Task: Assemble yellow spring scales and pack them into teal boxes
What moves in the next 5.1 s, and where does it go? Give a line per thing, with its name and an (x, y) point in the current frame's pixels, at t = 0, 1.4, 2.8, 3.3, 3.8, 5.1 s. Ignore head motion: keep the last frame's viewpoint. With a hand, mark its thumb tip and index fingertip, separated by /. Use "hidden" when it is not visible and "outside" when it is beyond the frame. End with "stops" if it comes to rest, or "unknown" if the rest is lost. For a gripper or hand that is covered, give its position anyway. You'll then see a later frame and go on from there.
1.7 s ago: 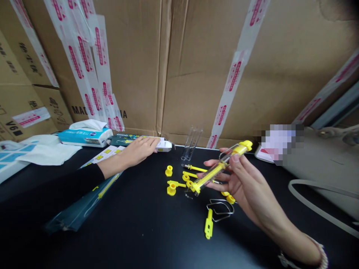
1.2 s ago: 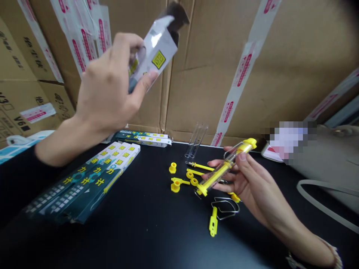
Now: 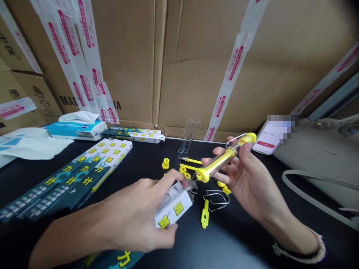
assembled yellow spring scale: (225, 158) (237, 157) (202, 177) (199, 179) (190, 175) (191, 176)
long teal and white box: (154, 223) (147, 226) (144, 222) (144, 223) (142, 218) (144, 220)
left hand: (170, 228)/(183, 189) (181, 225)/(179, 190) (181, 217)/(179, 185) (179, 217)/(179, 184) (180, 206)/(174, 180) (184, 212)/(179, 186)
right hand: (243, 141)/(229, 143) (253, 146)/(242, 148) (199, 178)/(195, 173) (210, 169)/(187, 174) (191, 179)/(194, 177) (192, 174)/(185, 173)

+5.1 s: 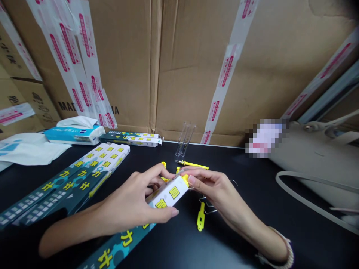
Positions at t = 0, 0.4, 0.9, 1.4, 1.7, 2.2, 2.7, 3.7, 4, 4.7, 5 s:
long teal and white box: (140, 223) (143, 225) (169, 186) (184, 165) (182, 165) (180, 169) (179, 169) (180, 170) (181, 171) (183, 177) (180, 170)
left hand: (179, 214)/(175, 189) (185, 207)/(178, 187) (171, 172)/(179, 170) (147, 168)/(165, 158) (140, 167)/(158, 150) (144, 172)/(158, 152) (147, 174)/(152, 154) (144, 170)/(155, 155) (156, 183)/(158, 162) (158, 188)/(161, 171) (143, 170)/(153, 154)
right hand: (187, 177)/(181, 176) (189, 172)/(181, 180) (212, 154)/(219, 160) (215, 145)/(221, 156) (211, 146)/(216, 158) (207, 150)/(211, 164) (204, 153)/(206, 166) (205, 153)/(205, 164) (206, 153)/(206, 165) stops

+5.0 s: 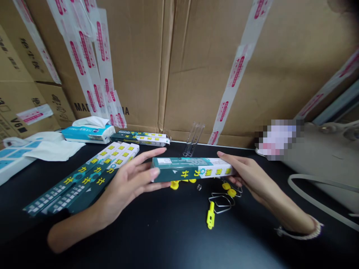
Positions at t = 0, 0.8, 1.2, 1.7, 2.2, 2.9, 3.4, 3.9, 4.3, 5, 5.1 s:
long teal and white box: (191, 169) (171, 176) (169, 178) (172, 183) (174, 176) (175, 180) (174, 178) (172, 179) (171, 180) (185, 175) (187, 175)
left hand: (159, 167)/(166, 153) (131, 154)/(151, 164) (137, 162)/(149, 167) (139, 165)/(153, 172) (139, 165)/(151, 168) (139, 167)/(146, 170) (138, 167)/(144, 169) (138, 167)/(142, 172) (138, 165)/(144, 174) (153, 165)/(172, 174) (158, 166)/(174, 176)
right hand: (215, 152)/(217, 167) (211, 167)/(223, 142) (205, 166)/(208, 154) (208, 165)/(213, 147) (226, 152)/(215, 146) (224, 155)/(215, 150) (224, 159)/(216, 149) (222, 158)/(215, 144) (221, 158)/(217, 162) (225, 154)/(224, 150) (227, 152)/(225, 149)

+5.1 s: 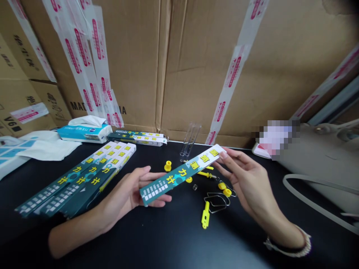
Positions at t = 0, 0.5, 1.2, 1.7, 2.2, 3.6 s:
long teal and white box: (181, 175) (164, 208) (123, 168) (125, 168) (121, 161) (113, 170)
yellow rod with spring: (205, 174) (205, 174) (205, 174) (205, 174) (205, 174) (196, 170)
left hand: (153, 166)/(170, 176) (172, 236)/(179, 180) (135, 165)/(135, 150) (133, 169)/(135, 152) (126, 163)/(124, 150) (166, 190)/(174, 183)
right hand: (222, 153)/(220, 150) (208, 170)/(213, 170) (204, 178)/(195, 179) (201, 186)/(192, 184) (197, 212)/(182, 209) (199, 173)/(199, 173)

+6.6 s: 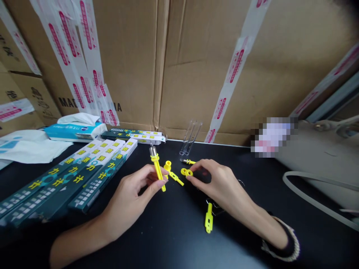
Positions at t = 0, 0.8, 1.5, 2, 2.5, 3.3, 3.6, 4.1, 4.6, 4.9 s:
yellow rod with spring: (158, 169) (163, 179) (159, 181) (156, 185) (163, 200) (157, 172) (164, 180) (165, 182) (162, 189) (164, 183)
yellow ring cap: (189, 173) (170, 205) (172, 199) (174, 196) (176, 206) (157, 174) (166, 184) (167, 189) (167, 196) (174, 199)
left hand: (166, 179)/(167, 177) (169, 193)/(174, 185) (167, 194)/(173, 191) (163, 188)/(169, 192) (177, 225)/(181, 198) (164, 175)/(163, 171) (171, 189)/(172, 182) (176, 198)/(178, 181) (178, 212)/(170, 197) (180, 207)/(179, 193)
right hand: (190, 177)/(191, 176) (171, 211)/(170, 210) (169, 207)/(171, 199) (172, 202)/(169, 195) (170, 214)/(175, 192) (194, 193)/(185, 192) (182, 202)/(188, 195) (170, 208)/(172, 212) (175, 208)/(187, 223) (173, 204)/(182, 215)

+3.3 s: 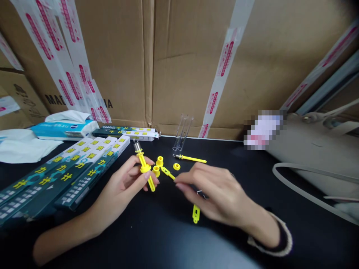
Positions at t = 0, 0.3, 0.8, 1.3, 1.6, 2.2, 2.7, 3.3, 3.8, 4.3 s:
yellow rod with spring: (145, 168) (153, 175) (153, 178) (151, 184) (153, 178) (157, 181) (153, 172) (153, 172) stops
yellow ring cap: (145, 170) (154, 179) (155, 184) (154, 190) (161, 194) (155, 173) (153, 158) (153, 157) (149, 160) (150, 162)
small metal hook: (229, 177) (229, 177) (229, 177) (229, 177) (229, 177) (229, 177) (229, 177) (231, 177) (168, 186) (166, 187)
left hand: (152, 171)/(152, 166) (159, 184)/(161, 177) (163, 192)/(166, 176) (165, 205)/(158, 191) (168, 201)/(168, 188) (166, 188)/(165, 188) (162, 175)/(160, 166) (163, 175)/(159, 166) (163, 179)/(156, 174) (164, 181)/(156, 179)
right hand: (181, 187)/(173, 186) (169, 196)/(177, 189) (158, 202)/(161, 206) (163, 202)/(174, 216) (162, 198)/(170, 208) (155, 216)/(164, 211) (214, 159)/(213, 161) (232, 177)/(236, 177) (170, 183)/(169, 187) (161, 194)/(169, 196)

